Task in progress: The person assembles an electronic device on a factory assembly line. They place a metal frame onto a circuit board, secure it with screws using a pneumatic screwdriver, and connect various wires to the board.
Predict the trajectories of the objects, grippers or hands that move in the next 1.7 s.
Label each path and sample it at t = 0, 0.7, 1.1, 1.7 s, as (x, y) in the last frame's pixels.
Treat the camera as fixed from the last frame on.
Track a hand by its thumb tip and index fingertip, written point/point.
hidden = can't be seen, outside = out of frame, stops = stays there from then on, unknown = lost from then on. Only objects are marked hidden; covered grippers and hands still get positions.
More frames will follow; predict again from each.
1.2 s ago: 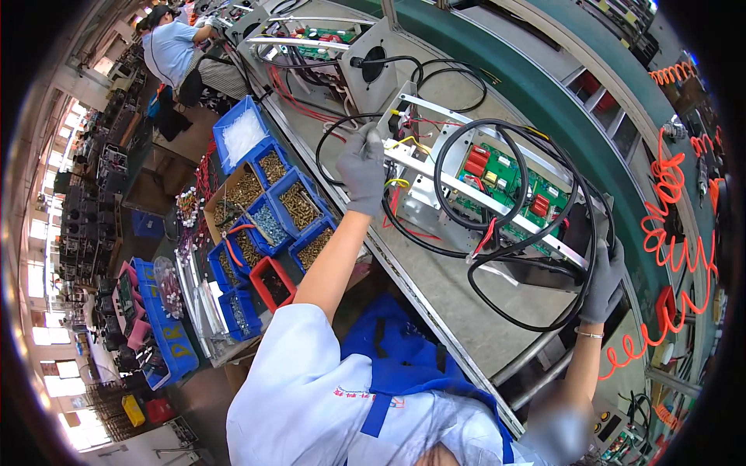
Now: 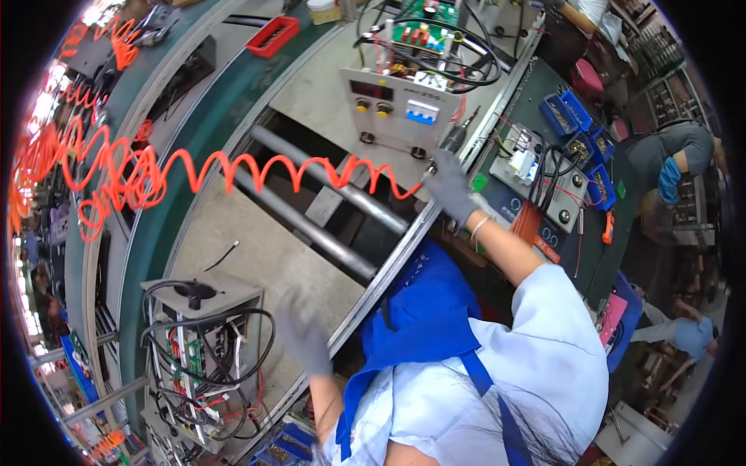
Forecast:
open metal device chassis with green circuit board and black cable: (408, 82) (422, 68) (385, 84) (371, 110)
pneumatic screwdriver with orange coiled hose: (449, 144) (458, 158) (468, 242) (489, 17)
left hand: (314, 311)/(293, 291) (437, 126)/(424, 93) (389, 176)/(383, 152) (400, 210)/(334, 186)
right hand: (425, 175)/(432, 153) (451, 174)/(445, 163) (459, 250)/(478, 225) (485, 45)/(496, 29)

